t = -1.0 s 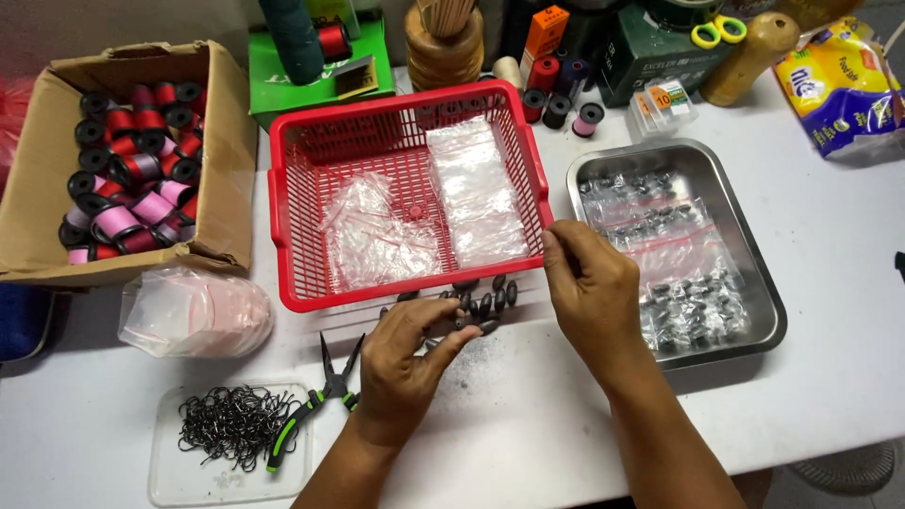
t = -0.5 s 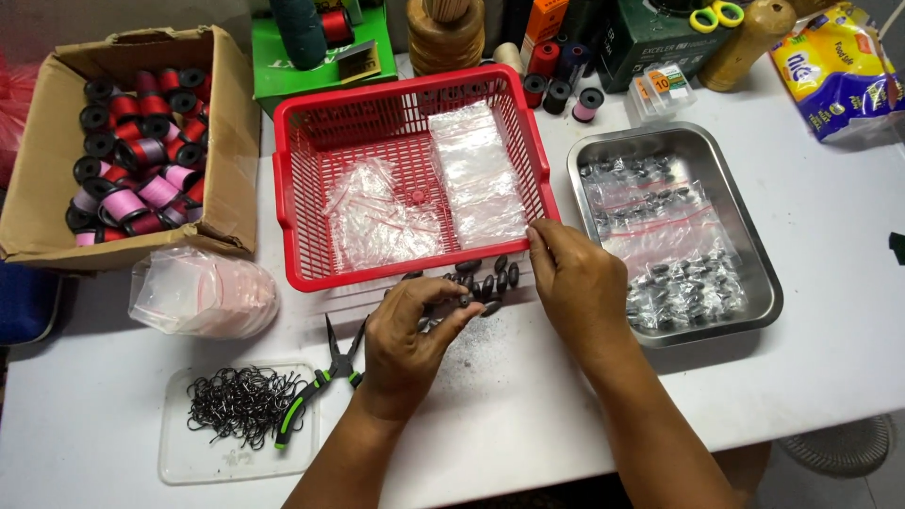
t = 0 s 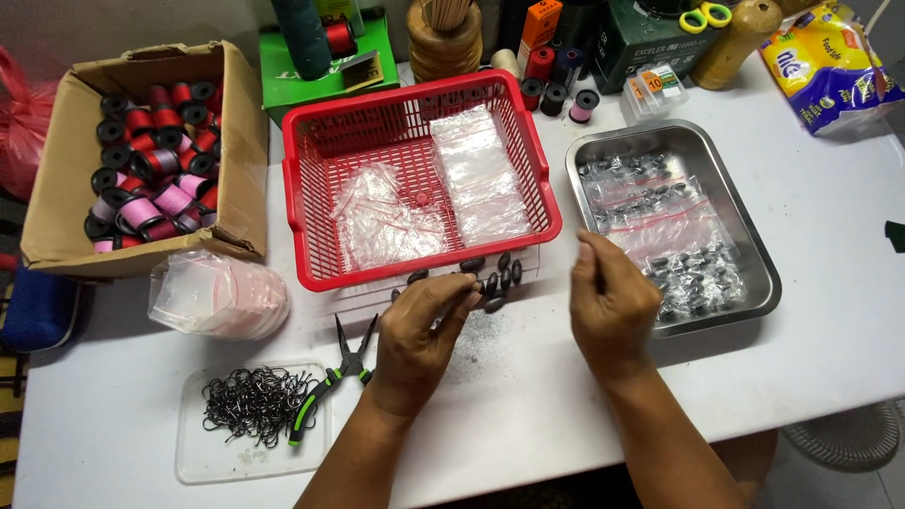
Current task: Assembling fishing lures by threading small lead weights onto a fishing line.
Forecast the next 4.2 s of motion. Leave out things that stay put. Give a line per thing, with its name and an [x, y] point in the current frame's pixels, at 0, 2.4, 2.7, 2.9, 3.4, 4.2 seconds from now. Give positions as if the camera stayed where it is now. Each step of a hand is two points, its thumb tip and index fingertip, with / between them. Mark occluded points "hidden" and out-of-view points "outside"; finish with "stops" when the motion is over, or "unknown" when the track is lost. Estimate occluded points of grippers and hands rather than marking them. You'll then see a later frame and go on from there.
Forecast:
small dark oval lead weight: [475, 287] [469, 295] [468, 294] [456, 286] [460, 281] [482, 300]
left hand: [474, 295]/[474, 283] [483, 304]/[463, 289] [478, 301]/[459, 293] [465, 296]/[450, 284] [467, 292]/[457, 279] [478, 295]/[478, 293]

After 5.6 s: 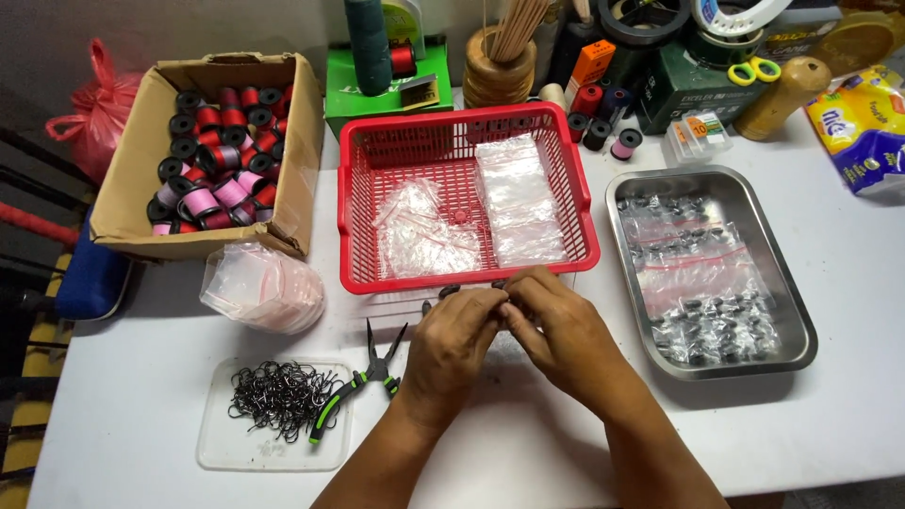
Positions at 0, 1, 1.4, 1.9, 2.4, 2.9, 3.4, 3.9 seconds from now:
small dark oval lead weight: hidden [498, 296] [448, 279] [485, 265] [520, 297] [480, 275] [419, 254] [392, 252]
thin clear fishing line: hidden [555, 298] [544, 278] [563, 223] [613, 235] [549, 262] [521, 250] [507, 240]
left hand: [505, 312]/[509, 293] [502, 307]/[502, 278] [457, 287]/[453, 272] [492, 273]/[488, 258] [523, 308]/[510, 293] [486, 286]/[477, 270] [426, 268]/[417, 234] [401, 264]/[387, 252]
right hand: [500, 301]/[507, 309] [578, 283]/[569, 289] [652, 267]/[632, 282] [650, 185]/[642, 186] [715, 177]/[706, 171] [618, 248]/[608, 250] [647, 232]/[627, 231] [631, 232]/[622, 232]

